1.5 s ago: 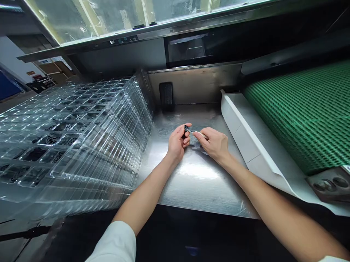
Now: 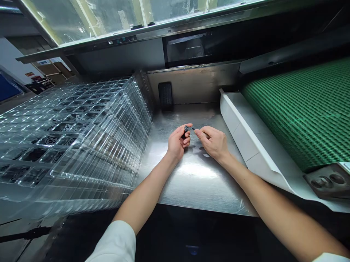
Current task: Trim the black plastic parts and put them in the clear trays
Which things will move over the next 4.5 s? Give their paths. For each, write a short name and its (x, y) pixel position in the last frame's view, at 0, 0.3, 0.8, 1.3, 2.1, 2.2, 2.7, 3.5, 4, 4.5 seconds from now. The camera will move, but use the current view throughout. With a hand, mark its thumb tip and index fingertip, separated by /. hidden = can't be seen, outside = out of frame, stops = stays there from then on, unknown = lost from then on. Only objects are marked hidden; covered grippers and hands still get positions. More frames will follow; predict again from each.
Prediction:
trimming knife with pale handle: (200, 132) (201, 132) (203, 134) (193, 140) (203, 131) (204, 131) (212, 123) (200, 132) stops
small black plastic part: (186, 130) (190, 136) (184, 138) (185, 136) (190, 137) (191, 137) (192, 135) (187, 131) stops
left hand: (187, 127)/(191, 125) (193, 128)/(197, 128) (183, 129)/(188, 130) (181, 129)/(186, 131) (194, 128)/(192, 133) (195, 129)/(193, 132) (196, 129)/(195, 129) (188, 126)/(188, 124) stops
right hand: (196, 129)/(202, 138) (193, 131)/(195, 135) (195, 132)/(196, 136) (189, 140)/(186, 136) (195, 132)/(193, 131) (194, 132)/(194, 129) (195, 130)/(198, 127) (194, 130)/(196, 137) (194, 131)/(197, 137) (194, 131)/(199, 139)

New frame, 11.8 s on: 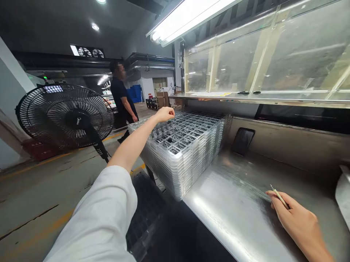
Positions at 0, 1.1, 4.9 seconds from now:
trimming knife with pale handle: (280, 197) (330, 211) hidden
left hand: (173, 117)/(174, 117) (284, 190)/(285, 194) unknown
right hand: (274, 198)/(269, 196) (321, 200)/(298, 197) unknown

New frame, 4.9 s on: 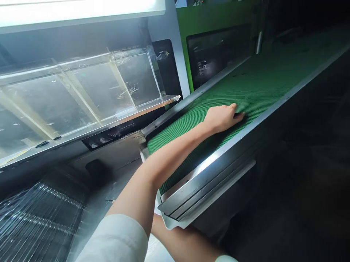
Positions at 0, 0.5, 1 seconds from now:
small black plastic part: (238, 115) (227, 117) (114, 195)
left hand: (244, 114)/(233, 116) (234, 116)/(224, 120) (120, 193)/(118, 195)

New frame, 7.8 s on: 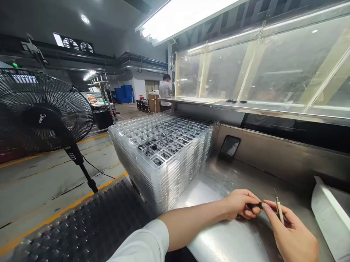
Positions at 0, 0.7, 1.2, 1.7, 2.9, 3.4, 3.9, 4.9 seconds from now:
small black plastic part: (255, 206) (257, 206) (262, 206) (259, 202) (257, 192) (257, 192) (257, 192) (261, 209)
left hand: (265, 204)/(258, 202) (269, 203)/(271, 209) (270, 208)/(271, 204) (264, 203)/(263, 200) (265, 194)/(257, 188) (266, 195)/(259, 189) (265, 194)/(259, 189) (278, 210)/(271, 204)
right hand: (264, 204)/(264, 205) (264, 204)/(262, 200) (265, 204)/(268, 197) (264, 204)/(264, 197) (267, 204)/(263, 212) (268, 204)/(264, 213) (269, 204)/(264, 213) (270, 203)/(265, 209)

